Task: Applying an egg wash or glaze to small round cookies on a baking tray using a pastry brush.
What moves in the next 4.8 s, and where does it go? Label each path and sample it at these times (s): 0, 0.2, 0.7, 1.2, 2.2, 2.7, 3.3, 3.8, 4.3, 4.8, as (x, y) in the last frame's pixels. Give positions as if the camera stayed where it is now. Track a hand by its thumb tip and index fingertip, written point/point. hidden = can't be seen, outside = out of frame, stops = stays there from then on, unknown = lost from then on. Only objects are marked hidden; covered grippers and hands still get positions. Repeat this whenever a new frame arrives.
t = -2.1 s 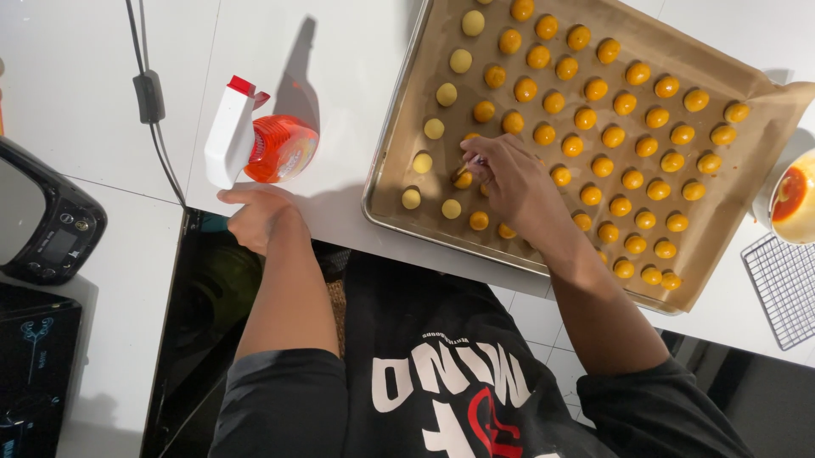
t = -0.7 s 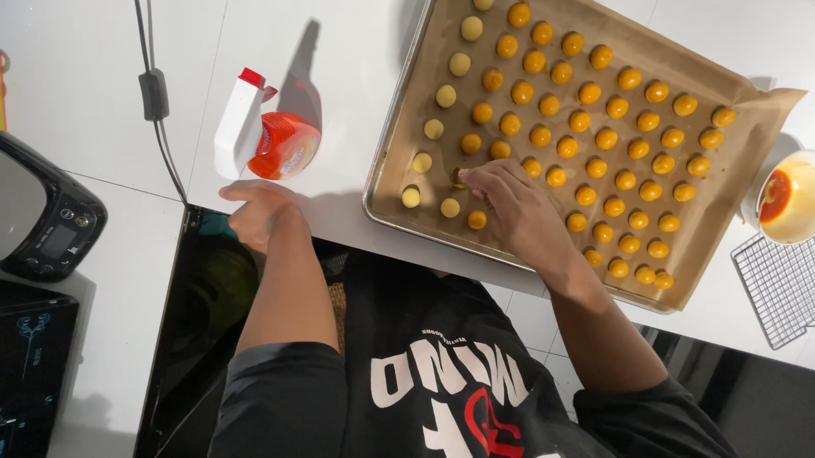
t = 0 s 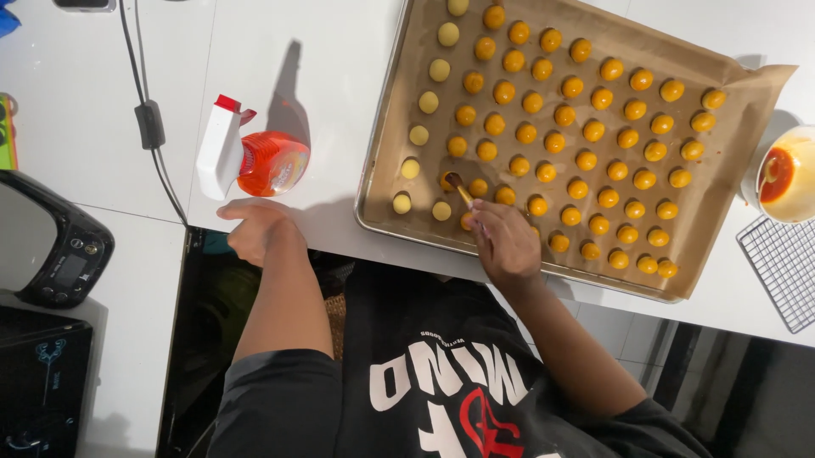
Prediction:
pastry brush with pink handle: (469, 201) (466, 217) outside outside (550, 212) (460, 229) (456, 225) (441, 250) (434, 224) (460, 234)
left hand: (209, 223)/(240, 242) (209, 222)/(239, 242) (213, 211)/(239, 230) (206, 199)/(231, 221) (207, 229)/(231, 254) (205, 228)/(230, 254) (208, 224)/(233, 247) (208, 221)/(235, 243) stops
right hand: (516, 202)/(528, 187) (522, 213)/(535, 198) outside outside (630, 222)/(627, 214) (554, 221)/(558, 212) (544, 215)/(551, 205) (520, 231)/(528, 220) (505, 217)/(514, 203) (526, 240)/(533, 228)

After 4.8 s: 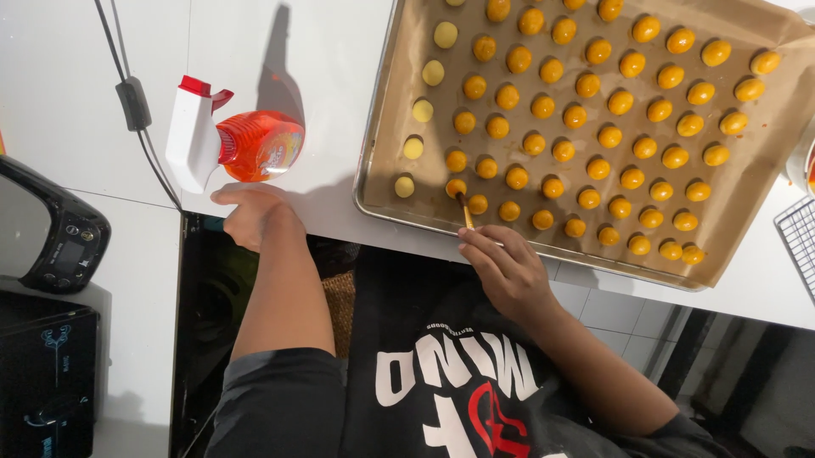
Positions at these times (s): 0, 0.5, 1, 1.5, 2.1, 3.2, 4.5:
pastry brush with pink handle: (469, 223) (498, 211) (467, 218) (455, 235) (438, 257) (482, 226) (568, 208)
small round cookie: (456, 188) (458, 187) (441, 190) (442, 198) stops
left hand: (208, 207)/(242, 224) (209, 204)/(244, 221) (209, 199)/(245, 214) (211, 195)/(248, 211) (212, 194)/(251, 207) (211, 197)/(252, 208) (207, 227)/(235, 243)
right hand: (540, 231)/(548, 217) (522, 223)/(528, 210) (490, 230)/(495, 218) (472, 238)/(474, 228) (457, 251)/(455, 241) (493, 231)/(492, 225) (565, 199)/(567, 196)

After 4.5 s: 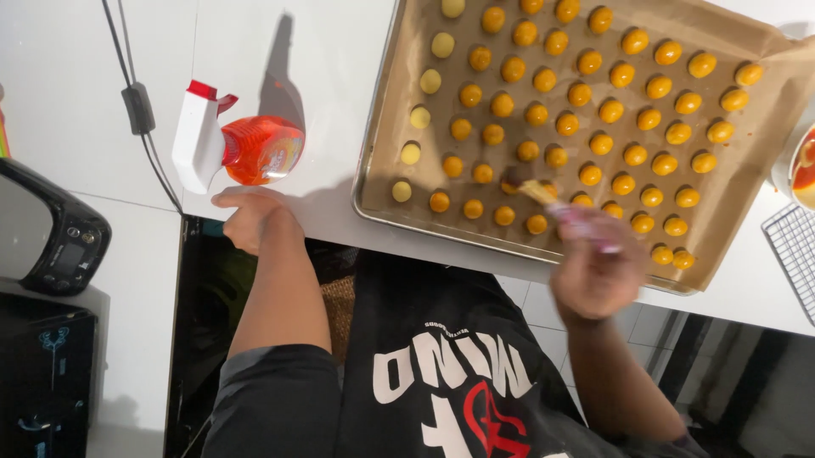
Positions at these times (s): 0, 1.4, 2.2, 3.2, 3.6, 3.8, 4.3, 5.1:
pastry brush with pink handle: (560, 210) outside (495, 189) (431, 208) (411, 241) (404, 249) (378, 219) (410, 237)
left hand: (206, 228)/(234, 246) (260, 227)/(219, 200) (209, 207)/(248, 227) (213, 196)/(252, 214) stops
right hand: (558, 202)/(560, 198) outside (534, 196)/(538, 191) (428, 224)/(431, 224) (415, 249)/(415, 248) (412, 251)/(410, 249) (382, 223)/(379, 222) (421, 251)/(414, 247)

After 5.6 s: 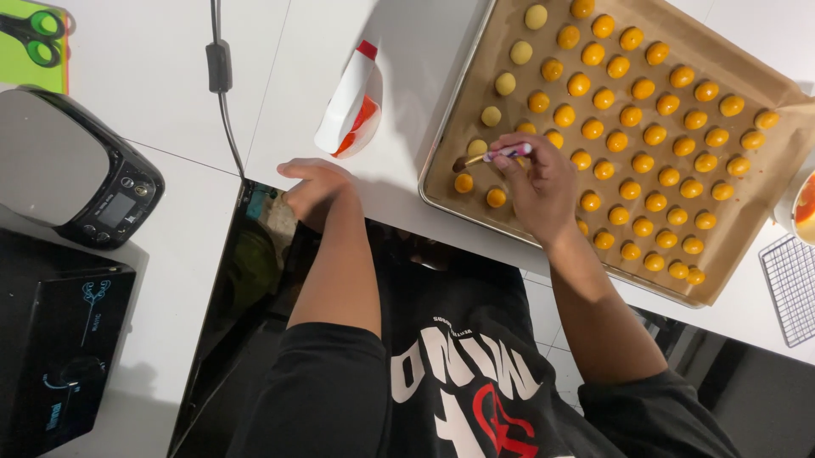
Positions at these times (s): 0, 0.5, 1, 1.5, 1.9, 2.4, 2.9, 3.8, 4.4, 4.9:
pastry brush with pink handle: (492, 155) (496, 154) (494, 155) (465, 188) (456, 198) (474, 210) (502, 208) outside outside outside
left hand: (282, 168)/(308, 189) (282, 164)/(308, 187) (283, 165)/(308, 186) (282, 169)/(310, 188) (282, 166)/(310, 187) (283, 163)/(308, 187) (302, 171)/(301, 199) (327, 196)/(279, 172) (293, 184)/(279, 165) (297, 173)/(277, 167)
right hand: (497, 156)/(501, 141) (493, 158)/(492, 145) (485, 167)/(478, 158) (466, 182)/(455, 176) (465, 185)/(454, 182) (481, 215)/(469, 212) (532, 205)/(525, 202) outside outside outside

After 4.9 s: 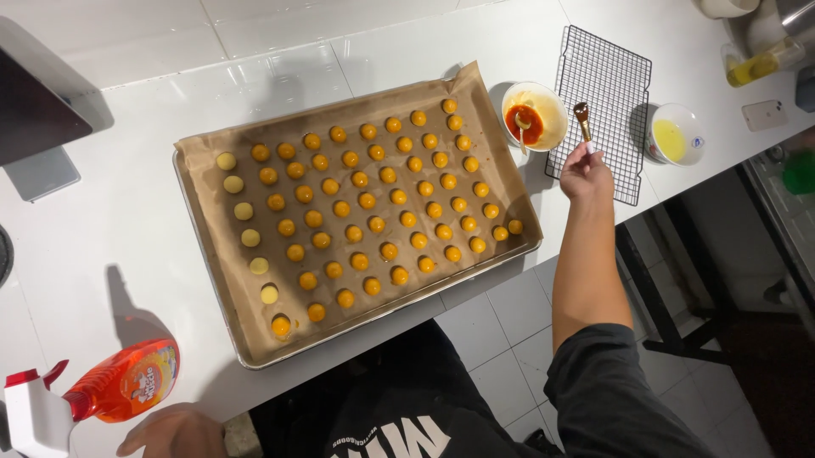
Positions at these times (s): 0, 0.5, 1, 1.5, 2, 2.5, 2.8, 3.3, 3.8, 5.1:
pastry brush with pink handle: (586, 131) (530, 127) (303, 302) (318, 299) (303, 330) (291, 309) (281, 328) (296, 330) (279, 281) (299, 274)
left hand: (168, 424)/(146, 436) (160, 390)/(143, 401) (141, 417)/(123, 436) (143, 419)/(126, 440) (140, 426)/(124, 450) (136, 437)/outside (133, 445)/outside (131, 453)/outside outside outside
right hand: (601, 155)/(590, 150) (520, 169)/(504, 169) (358, 277)/(350, 278) (360, 280)/(354, 280) (349, 296)/(346, 294) (336, 277)/(335, 275) (333, 287)/(333, 285) (351, 285)/(352, 281) (326, 238)/(329, 234) (336, 235)/(340, 230)

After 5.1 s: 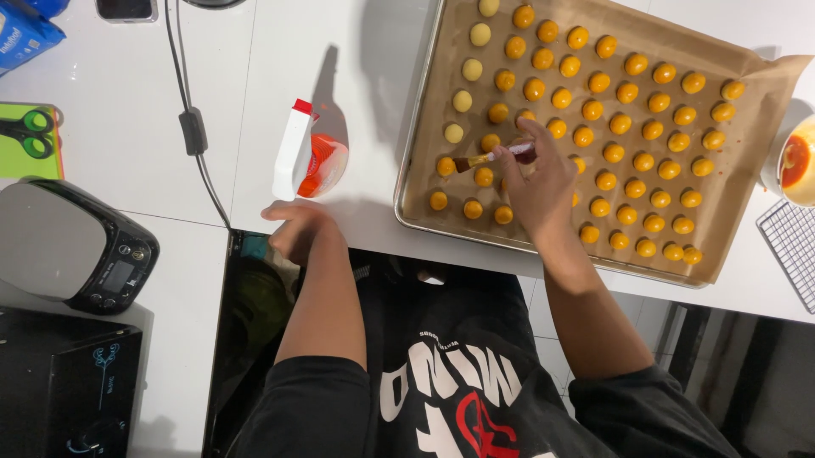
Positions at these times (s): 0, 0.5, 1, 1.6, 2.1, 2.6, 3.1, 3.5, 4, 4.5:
pastry brush with pink handle: (493, 155) (443, 156) (445, 160) outside outside outside outside (601, 125) (475, 152) (499, 161)
left hand: (264, 235)/(263, 262) (261, 242)/(269, 268) (262, 249)/(277, 271) (256, 228)/(275, 245) (246, 218)/(266, 232) (289, 225)/(278, 204) (273, 232)/(260, 231) (318, 245)/(278, 254) (314, 243)/(279, 267) (307, 232)/(282, 262)
right hand: (561, 142)/(568, 139) (519, 127)/(526, 122) (524, 124)/(531, 118) outside outside outside outside (678, 153)/(675, 141) (565, 158)/(569, 146) (569, 169)/(574, 157)

